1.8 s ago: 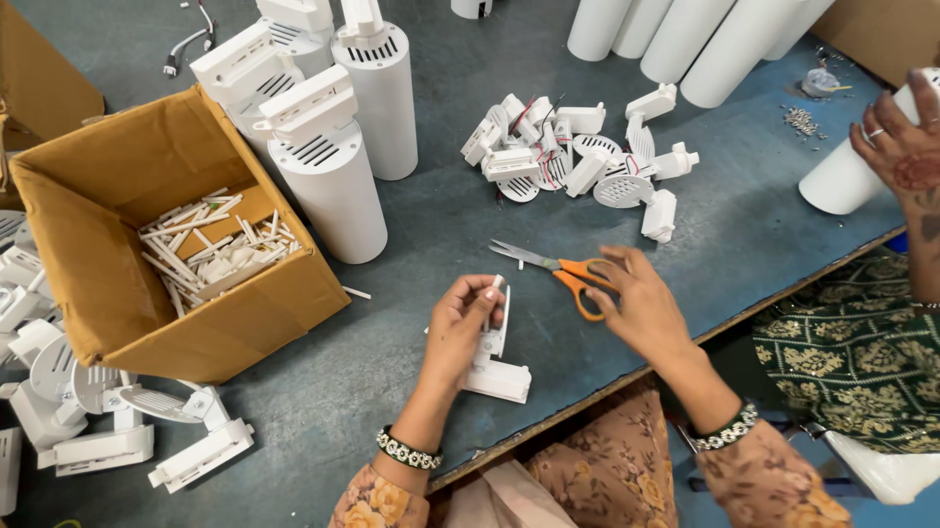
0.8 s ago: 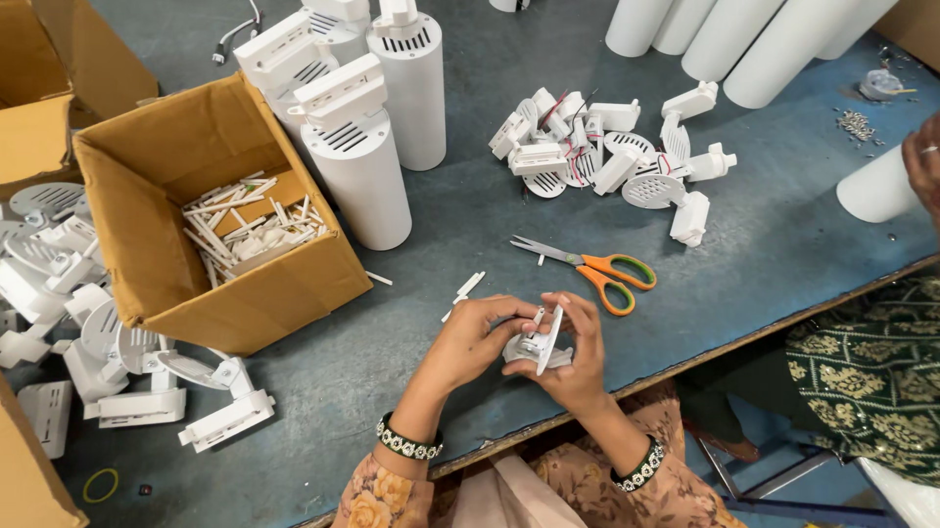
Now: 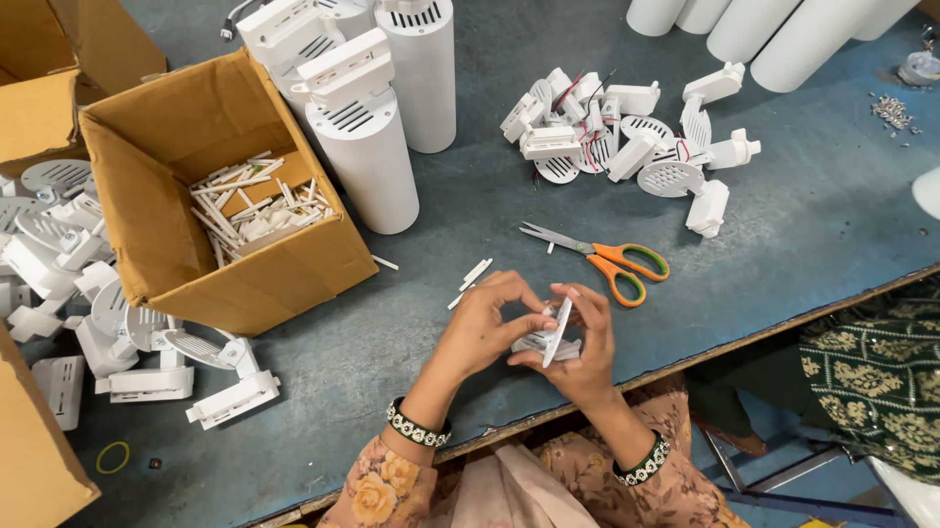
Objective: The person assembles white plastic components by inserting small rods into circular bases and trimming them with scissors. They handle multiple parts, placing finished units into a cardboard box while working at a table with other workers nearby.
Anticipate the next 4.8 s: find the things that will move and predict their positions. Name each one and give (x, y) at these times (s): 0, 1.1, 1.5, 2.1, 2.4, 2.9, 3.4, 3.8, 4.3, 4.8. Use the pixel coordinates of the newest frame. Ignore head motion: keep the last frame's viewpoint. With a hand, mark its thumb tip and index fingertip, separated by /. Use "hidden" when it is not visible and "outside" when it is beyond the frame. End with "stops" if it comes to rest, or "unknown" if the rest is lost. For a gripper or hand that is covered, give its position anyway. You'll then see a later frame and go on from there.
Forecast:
orange-handled scissors: (602, 258) (602, 258) (602, 258) (602, 258) (602, 258) (602, 258) (602, 258) (599, 255) (643, 272) (615, 313)
white vented disc with adapter block: (549, 339) (557, 326) (550, 332) (549, 330) (560, 322) (549, 325) (541, 332) (544, 331) (542, 336) (545, 344)
left hand: (552, 327)/(542, 313) (555, 325)/(546, 307) (556, 317)/(552, 311) (554, 322)/(535, 315) (556, 316)/(550, 302) (548, 308)/(549, 298) (546, 296)/(544, 283) (549, 298)/(554, 289) (547, 293)/(550, 288) (553, 298)/(555, 299)
right hand: (512, 357)/(573, 289) (520, 351)/(584, 279) (529, 368)/(572, 275) (528, 362)/(568, 270) (539, 353)/(580, 265) (525, 352)/(568, 267) (536, 376)/(566, 278) (625, 284)/(638, 259) (624, 319)/(627, 291) (610, 370)/(639, 313)

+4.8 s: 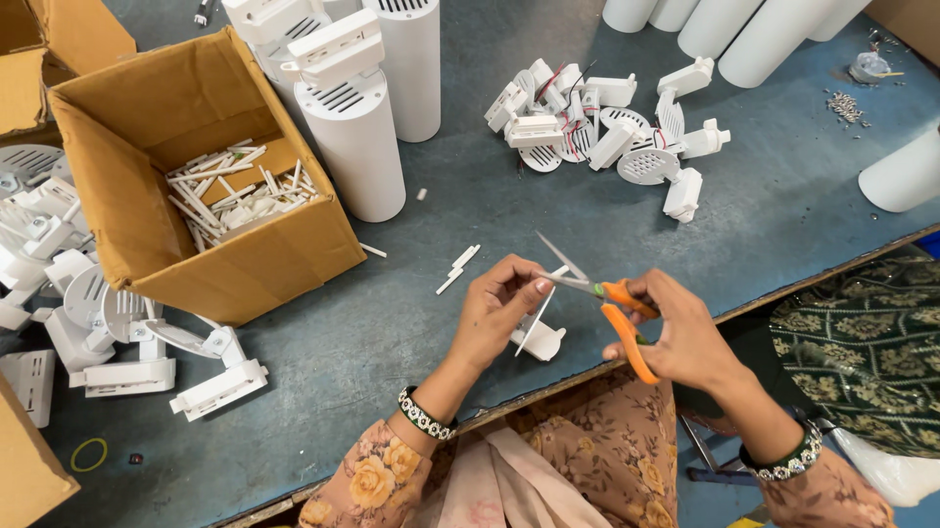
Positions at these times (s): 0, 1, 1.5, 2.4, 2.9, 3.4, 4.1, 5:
orange-handled scissors: (604, 298) (589, 314) (592, 274) (585, 246) stops
white vented disc with adapter block: (538, 329) (535, 336) (535, 337) (537, 309) (545, 316) (546, 313) (546, 313) (543, 304)
left hand: (545, 283)/(546, 284) (551, 285)/(547, 294) (541, 275)/(542, 278) (512, 298)/(517, 292) (541, 307)/(527, 296) (541, 317)/(531, 298) (548, 313)/(525, 302) (536, 296)/(533, 287)
right hand: (601, 352)/(627, 296) (587, 364)/(618, 324) (591, 309)/(609, 291) (523, 347)/(533, 308) (525, 346)/(530, 310) (525, 342)/(531, 306) stops

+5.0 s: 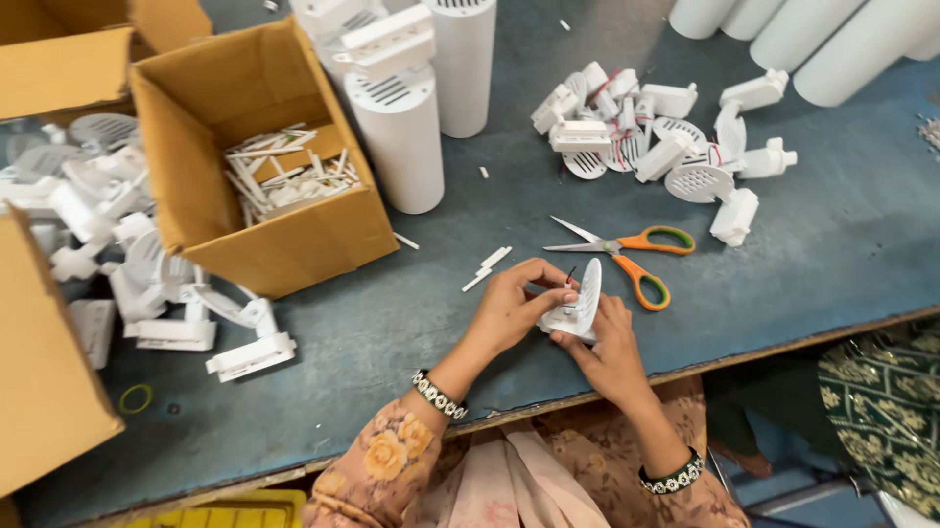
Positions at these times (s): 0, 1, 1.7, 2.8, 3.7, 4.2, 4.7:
white vented disc with adapter block: (577, 307) (289, 345) hidden hidden hidden hidden hidden
white vented disc with adapter block: (717, 199) (717, 199) (717, 199) (746, 222) (657, 334) stops
left hand: (571, 297)/(569, 288) (279, 362)/(290, 349) (241, 321)/(167, 307) (372, 379)/(336, 357) (452, 120)/(449, 112) unknown
right hand: (553, 337)/(565, 306) (510, 407)/(512, 357) (553, 372)/(546, 354) (748, 243)/(737, 253) (630, 356)/(636, 346) (622, 366)/(628, 359) (598, 372)/(603, 363)

